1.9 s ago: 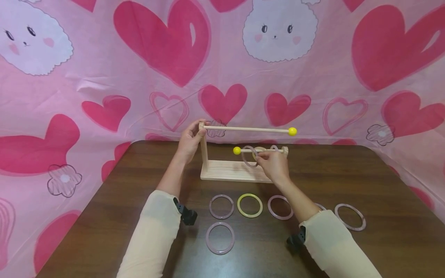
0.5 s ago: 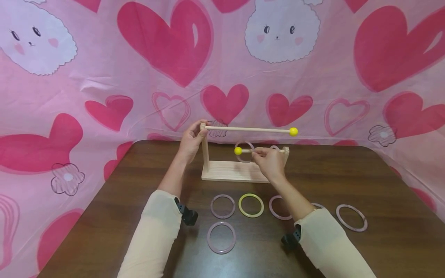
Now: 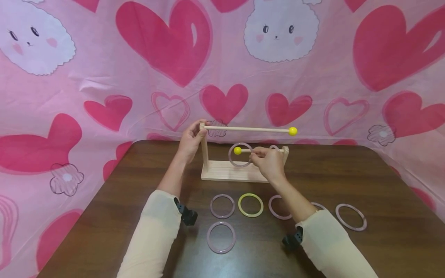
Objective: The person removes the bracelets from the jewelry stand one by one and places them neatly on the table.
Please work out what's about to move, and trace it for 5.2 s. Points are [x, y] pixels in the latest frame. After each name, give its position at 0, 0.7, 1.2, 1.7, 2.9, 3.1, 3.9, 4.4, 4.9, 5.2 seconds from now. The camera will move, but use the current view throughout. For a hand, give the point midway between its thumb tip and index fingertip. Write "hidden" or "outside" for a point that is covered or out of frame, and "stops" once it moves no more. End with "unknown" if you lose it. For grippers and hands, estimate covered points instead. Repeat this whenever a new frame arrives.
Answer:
translucent purple bracelet: [241, 154] [243, 160] [246, 167] [246, 175] [252, 208] [253, 215] [257, 235] stops
right hand: [252, 154] [255, 160] [258, 166] [258, 174] [264, 203] [264, 209] [268, 228] [268, 233] stops

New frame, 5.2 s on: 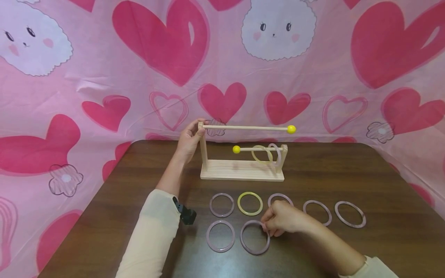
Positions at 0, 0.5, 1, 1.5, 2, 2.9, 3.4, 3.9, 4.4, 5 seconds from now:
right hand: [265, 231] [263, 229] [264, 227] [264, 222] [263, 201] [271, 160] [269, 153] [264, 155] [269, 153] [259, 155]

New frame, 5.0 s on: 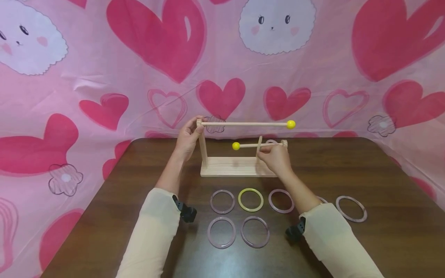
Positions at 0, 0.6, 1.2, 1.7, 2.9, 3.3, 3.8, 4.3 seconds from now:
pale yellow bracelet: [259, 149] [262, 150] [256, 149] [254, 147] [244, 148] [241, 149] [237, 151] [244, 152]
right hand: [259, 152] [261, 154] [261, 153] [259, 151] [250, 153] [247, 152] [247, 153] [253, 153]

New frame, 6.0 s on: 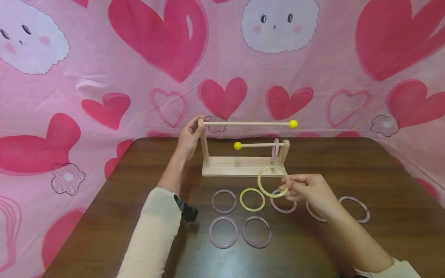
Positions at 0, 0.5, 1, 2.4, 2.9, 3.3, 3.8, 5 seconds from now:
pale yellow bracelet: [273, 181] [289, 192] [291, 202] [293, 232] stops
right hand: [286, 183] [302, 194] [305, 202] [304, 231] [305, 233] stops

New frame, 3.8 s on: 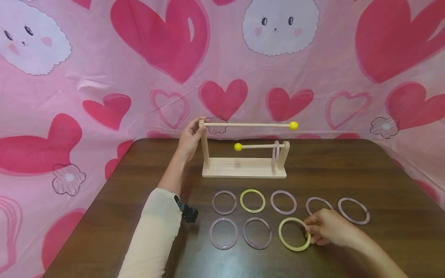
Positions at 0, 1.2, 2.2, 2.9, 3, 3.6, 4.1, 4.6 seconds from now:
right hand: [307, 232] [308, 235] [309, 230] [288, 185] [286, 181] [287, 160] [282, 155] [279, 155]

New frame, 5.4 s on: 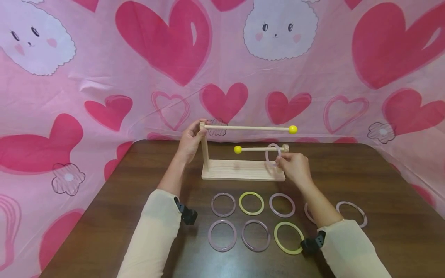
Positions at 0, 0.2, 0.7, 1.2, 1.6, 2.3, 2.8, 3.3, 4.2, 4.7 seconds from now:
light pink bracelet: [273, 154] [272, 154] [270, 153] [267, 153] [262, 152] [254, 153] [249, 154] [243, 154] stops
right hand: [279, 158] [279, 158] [276, 157] [273, 157] [269, 157] [260, 157] [254, 157] [248, 157] [249, 157] [252, 157]

